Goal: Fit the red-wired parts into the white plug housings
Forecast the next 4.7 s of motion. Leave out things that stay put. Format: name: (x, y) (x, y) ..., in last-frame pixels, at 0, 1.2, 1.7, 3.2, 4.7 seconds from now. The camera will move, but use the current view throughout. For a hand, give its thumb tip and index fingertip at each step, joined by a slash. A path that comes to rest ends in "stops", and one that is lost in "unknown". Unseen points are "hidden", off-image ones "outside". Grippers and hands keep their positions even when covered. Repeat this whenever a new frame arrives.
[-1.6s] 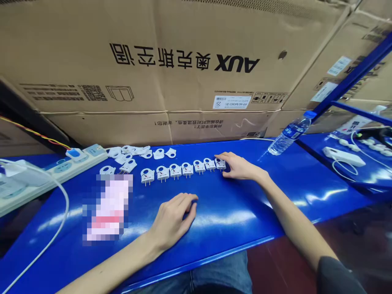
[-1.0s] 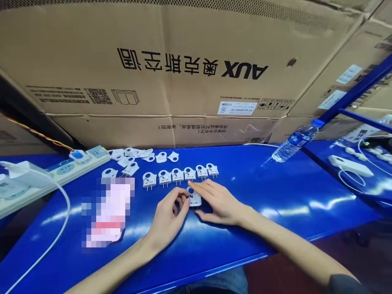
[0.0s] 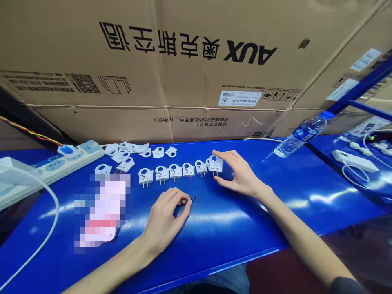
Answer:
white plug housing: (215, 164) (223, 165) stops
white plug housing: (209, 163) (213, 163) (192, 193) hidden (212, 165)
left hand: (188, 200)/(190, 205) (184, 198)/(186, 197) (187, 197)/(187, 202) (183, 196)/(184, 194) (185, 199)/(185, 204)
right hand: (215, 178)/(211, 153) (213, 174)/(211, 154) (194, 206)/(189, 178) (207, 178)/(203, 176) (209, 173)/(207, 170)

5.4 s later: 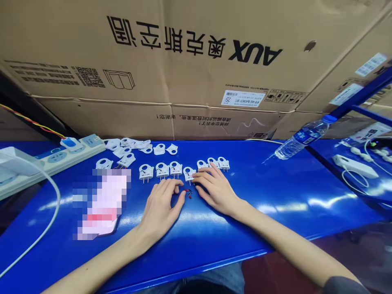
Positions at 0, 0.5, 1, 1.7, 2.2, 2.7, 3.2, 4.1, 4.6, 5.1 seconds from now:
white plug housing: (190, 174) (190, 180) (192, 178) (189, 166) (187, 165) (189, 166) stops
white plug housing: (176, 168) (176, 168) (176, 168) (176, 168) (176, 168) (175, 168) (180, 178) (180, 170) stops
small red-wired part: (189, 175) (188, 180) (188, 186) (187, 193) hidden hidden hidden hidden hidden hidden
left hand: (183, 190)/(183, 187) (182, 189)/(182, 182) (183, 191)/(185, 194) (183, 195)/(183, 200) (182, 196)/(182, 201) (181, 193)/(182, 196) (175, 184)/(174, 182) (178, 187)/(180, 189) (181, 195)/(183, 195) (165, 178)/(164, 173)
right hand: (197, 187)/(190, 182) (201, 186)/(193, 187) (200, 186)/(195, 187) (197, 173)/(193, 172) (189, 174)/(184, 170) (181, 175)/(178, 169) (191, 182)/(186, 181) (187, 176)/(185, 173) (184, 178)/(179, 173) (191, 174)/(184, 170)

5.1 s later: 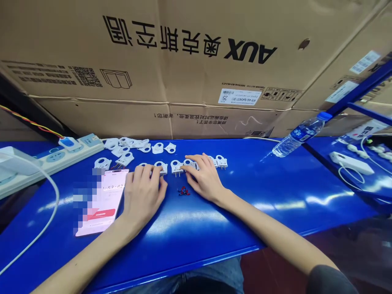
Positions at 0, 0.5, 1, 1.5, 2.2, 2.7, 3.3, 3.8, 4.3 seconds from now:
white plug housing: (161, 167) (161, 169) (177, 173) (177, 175) (178, 168) (167, 167) (162, 168) stops
white plug housing: (144, 165) (144, 165) (144, 165) (144, 165) (144, 165) (145, 169) (147, 172) (150, 174) (174, 176)
left hand: (163, 176)/(162, 171) (159, 175)/(156, 172) (173, 183)/(174, 178) (172, 181)/(173, 177) (176, 186)/(177, 188) (157, 173)/(156, 177) (153, 172)/(143, 172) (154, 178)/(149, 175) (175, 183)/(171, 174)
right hand: (189, 172)/(182, 168) (190, 173)/(184, 168) (185, 179)/(181, 175) (186, 180)/(182, 179) (187, 172)/(184, 170) (171, 173)/(170, 169) (176, 174)/(172, 170) (197, 167)/(193, 165) (183, 186)/(180, 166)

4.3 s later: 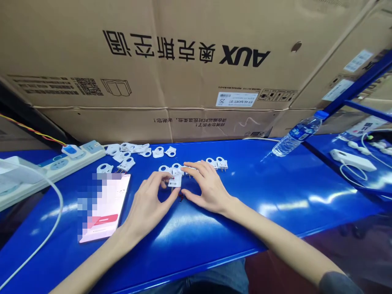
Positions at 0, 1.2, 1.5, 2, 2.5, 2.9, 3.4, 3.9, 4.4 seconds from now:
white plug housing: (175, 180) (190, 170) (183, 177) (171, 172) (150, 174) stops
left hand: (176, 186)/(172, 178) (177, 189)/(178, 190) (174, 187)/(177, 179) (164, 180)/(165, 176) (143, 179)/(143, 178) (148, 185)/(148, 176) (185, 230)/(171, 197) (166, 222)/(154, 195) (131, 226)/(143, 194)
right hand: (184, 189)/(181, 170) (192, 178)/(190, 172) (186, 186)/(184, 176) (185, 184)/(184, 170) (189, 180)/(184, 168) (193, 191)/(189, 171) (196, 223)/(201, 192) (210, 211)/(219, 183) (239, 202)/(217, 179)

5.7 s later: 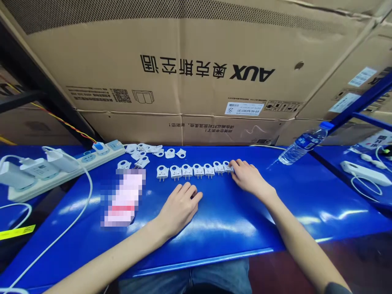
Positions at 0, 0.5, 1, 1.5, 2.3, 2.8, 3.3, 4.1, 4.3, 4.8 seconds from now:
white plug housing: (228, 167) (229, 166) (203, 180) (200, 183) (201, 181) (201, 181) (200, 182) (199, 183) (199, 184) (212, 166)
small red-wired part: hidden hidden (191, 184) (191, 183) (193, 182) (196, 183) (198, 184) (197, 185) (197, 186) (211, 167)
left hand: (196, 198)/(200, 198) (195, 195)/(199, 195) (191, 181)/(189, 180) (192, 183)/(194, 179) (192, 181)/(193, 182) (193, 184)/(197, 185) (194, 186)/(197, 186) (194, 186)/(196, 186) (194, 187)/(197, 185) (190, 185)/(196, 179)
right hand: (233, 171)/(231, 166) (232, 172)/(233, 169) (208, 189)/(205, 184) (205, 192)/(202, 187) (206, 191)/(203, 186) (206, 190)/(202, 185) (205, 191)/(201, 186) (205, 192)/(201, 187) (204, 192)/(201, 188) (217, 174)/(215, 171)

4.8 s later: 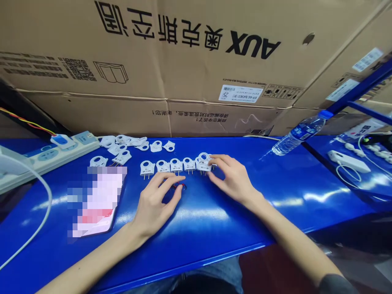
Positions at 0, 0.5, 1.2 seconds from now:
white plug housing: (204, 163) (225, 158) hidden
left hand: (178, 185)/(184, 178) (180, 187)/(184, 181) (183, 194)/(190, 193)
right hand: (210, 171)/(207, 166) (231, 163)/(227, 159) (216, 167)/(215, 164)

